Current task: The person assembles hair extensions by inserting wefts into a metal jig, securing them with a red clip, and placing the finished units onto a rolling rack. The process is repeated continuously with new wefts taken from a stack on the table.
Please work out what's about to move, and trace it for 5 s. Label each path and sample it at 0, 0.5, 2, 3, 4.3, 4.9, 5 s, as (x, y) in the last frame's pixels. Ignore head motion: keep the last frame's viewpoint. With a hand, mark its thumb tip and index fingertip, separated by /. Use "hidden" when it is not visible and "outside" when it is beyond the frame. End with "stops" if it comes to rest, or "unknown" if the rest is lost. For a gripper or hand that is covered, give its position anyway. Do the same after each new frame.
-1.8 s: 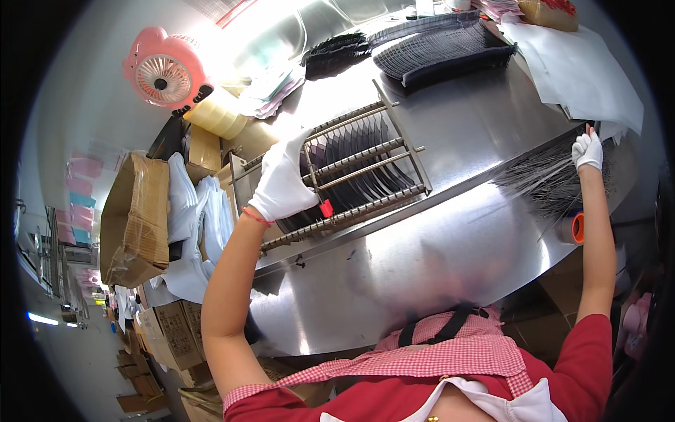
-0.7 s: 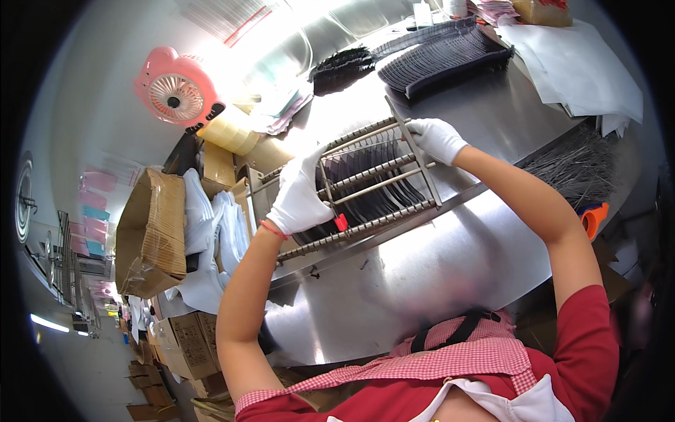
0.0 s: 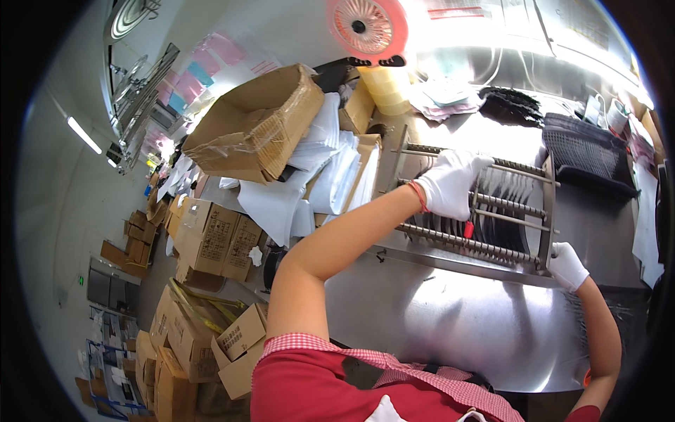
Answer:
metal jig frame: (477, 203) (500, 172) (598, 293) hidden hidden hidden hidden
small red clip: (468, 229) (472, 212) hidden hidden hidden hidden hidden
left hand: (462, 206)/(486, 162) (475, 184)/(489, 114) (511, 263)/(536, 147) (471, 257)/(483, 220) (540, 183)/(520, 135) (545, 358)/(557, 355) (534, 380)/(542, 382)
right hand: (544, 260)/(537, 263) (582, 296)/(580, 296) unknown

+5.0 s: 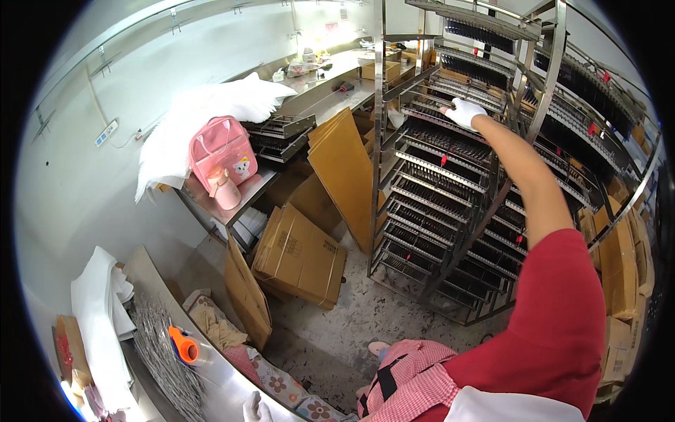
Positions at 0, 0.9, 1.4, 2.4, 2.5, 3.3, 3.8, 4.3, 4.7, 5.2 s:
right hand: (440, 110)/(454, 101) outside unknown

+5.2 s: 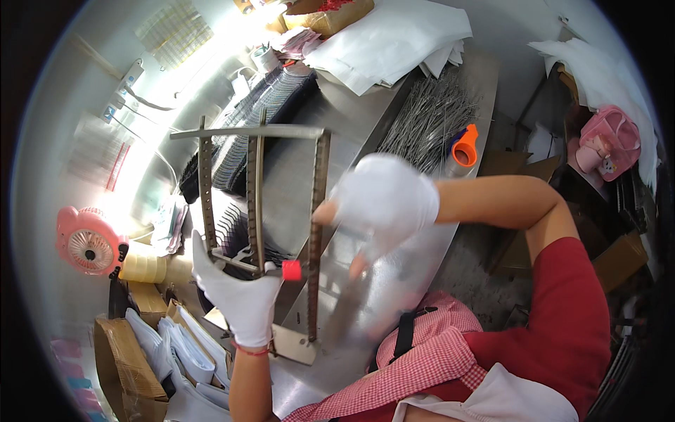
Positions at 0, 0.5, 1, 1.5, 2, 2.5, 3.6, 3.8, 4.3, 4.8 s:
metal jig frame: (256, 227) (282, 220) (102, 306) hidden hidden hidden hidden hidden hidden hidden
metal jig frame: hidden hidden hidden hidden hidden hidden hidden hidden (607, 337) (561, 321)
bunch of curved black strips: (241, 237) (241, 237) (241, 237) (241, 237) (216, 287) (217, 238) hidden hidden hidden hidden
bunch of curved black strips: hidden hidden hidden hidden hidden hidden hidden hidden (600, 335) (545, 308)
small red clip: (292, 271) outside hidden hidden hidden hidden hidden hidden hidden hidden
small red clip: hidden hidden hidden hidden hidden hidden hidden (618, 346) (613, 341) (573, 324)
left hand: (263, 267)/(195, 230) (279, 247)/(230, 213) (177, 329)/(134, 279) (254, 323)/(212, 296) (278, 305)/(240, 274) (270, 240)/(246, 226) (363, 220)/(361, 200) (387, 192)/(389, 186) (372, 133)/(364, 124) (422, 195)/(426, 184)
right hand: (344, 255)/(341, 216) (358, 3)/outside (60, 261)/(29, 198) unknown

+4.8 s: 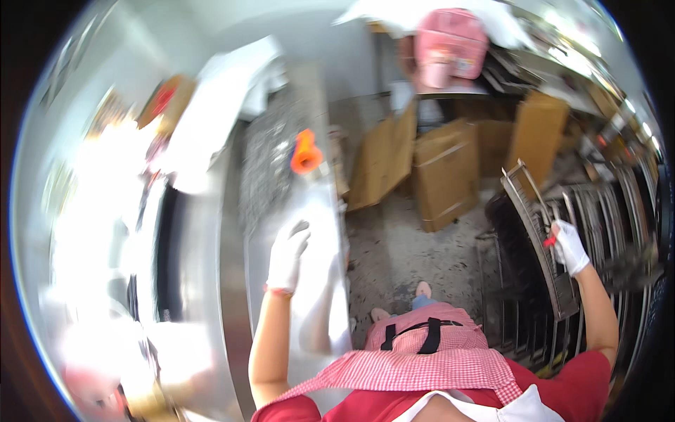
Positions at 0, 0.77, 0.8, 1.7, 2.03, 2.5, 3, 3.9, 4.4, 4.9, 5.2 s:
metal jig frame: (540, 241) outside outside outside (187, 416) (186, 411) (188, 405) (188, 403) (170, 390) (273, 411) (301, 373)
bunch of curved black strips: (514, 243) (178, 409) (184, 417) (180, 395) (209, 390) (212, 389) (211, 387) (208, 385) (209, 391) stops
small red clip: (551, 239) (186, 412) (186, 410) (212, 421) outside outside (218, 421) outside (198, 418) outside (324, 383)
thin metal wires: hidden hidden hidden hidden hidden (178, 301) hidden hidden (221, 386) (264, 184) hidden
left hand: (303, 234)/(304, 220) (214, 388)/outside (209, 388)/outside (205, 414)/outside outside/(168, 412) outside/(169, 404) (205, 420)/(167, 400) (199, 420)/(160, 398) (181, 414)/(146, 391) outside (324, 378)/(281, 369)
right hand: (553, 219)/(553, 237) (124, 419)/(102, 394) (119, 413)/(106, 394) (135, 349)/(138, 344) (201, 199)/(201, 210) (179, 275)/(178, 276) (227, 302)/(232, 304) (186, 333)/(186, 333) (214, 346)/(217, 343) (247, 150)/(245, 147) (325, 337)/(321, 324)

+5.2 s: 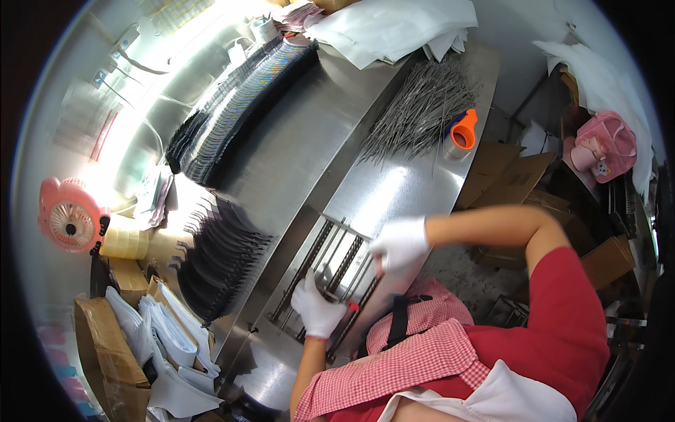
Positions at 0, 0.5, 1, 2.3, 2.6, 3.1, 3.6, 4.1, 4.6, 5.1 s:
metal jig frame: (332, 285) (332, 268) (317, 278) (379, 254) (488, 264) (577, 316) hidden hidden hidden hidden
metal jig frame: hidden hidden hidden hidden hidden hidden (561, 329) (507, 240) (222, 290) (204, 258)
bunch of curved black strips: hidden hidden hidden hidden hidden hidden hidden (483, 230) (154, 273) (190, 256)
small red clip: hidden hidden hidden hidden hidden hidden hidden (529, 235) (282, 280) (261, 279)
left hand: (340, 300)/(309, 270) (351, 276)/(315, 251) (240, 312)/(192, 295) (209, 201)/(187, 198) (314, 191)/(292, 176) (440, 250)/(451, 232) (435, 271)/(442, 256) (465, 267)/(475, 247) (194, 330)/(219, 314) (248, 257)/(181, 278)
right hand: (379, 267)/(379, 253) (359, 267)/(364, 263) (299, 208)/(261, 172) (388, 268)/(376, 260) (487, 282)/(495, 266) (581, 329)/(588, 321) (567, 320)/(570, 329) (510, 250)/(512, 254) (313, 251)/(263, 206) (199, 170)/(171, 197)

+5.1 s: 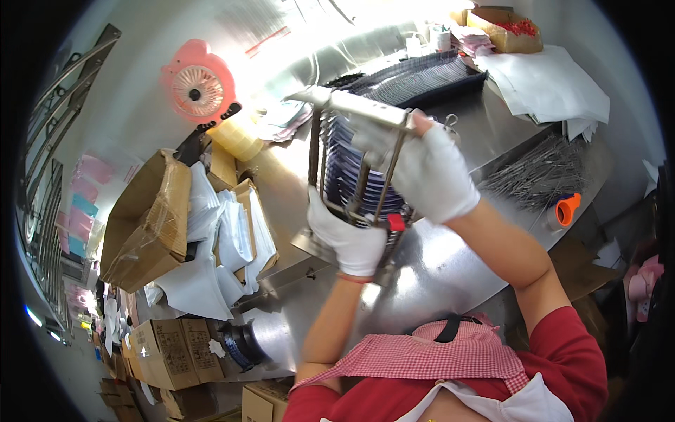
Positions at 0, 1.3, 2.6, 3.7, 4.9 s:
metal jig frame: (356, 179) (343, 186) (334, 189) (342, 164) (412, 263)
bunch of curved black strips: (353, 169) (360, 193) (349, 194) (338, 202) (338, 202)
small red clip: (395, 223) (337, 226) (332, 224) (311, 219) hidden
thin metal wires: hidden (451, 118) (412, 177) (414, 190) hidden
left hand: (378, 204)/(313, 185) (322, 205)/(319, 153) (317, 204)/(311, 155) (304, 186)/(299, 130) (418, 285)/(398, 247)
right hand: (416, 112)/(367, 115) (482, 88)/(472, 91) (463, 174)/(457, 173) (443, 178)/(441, 180) (457, 218)/(458, 221)

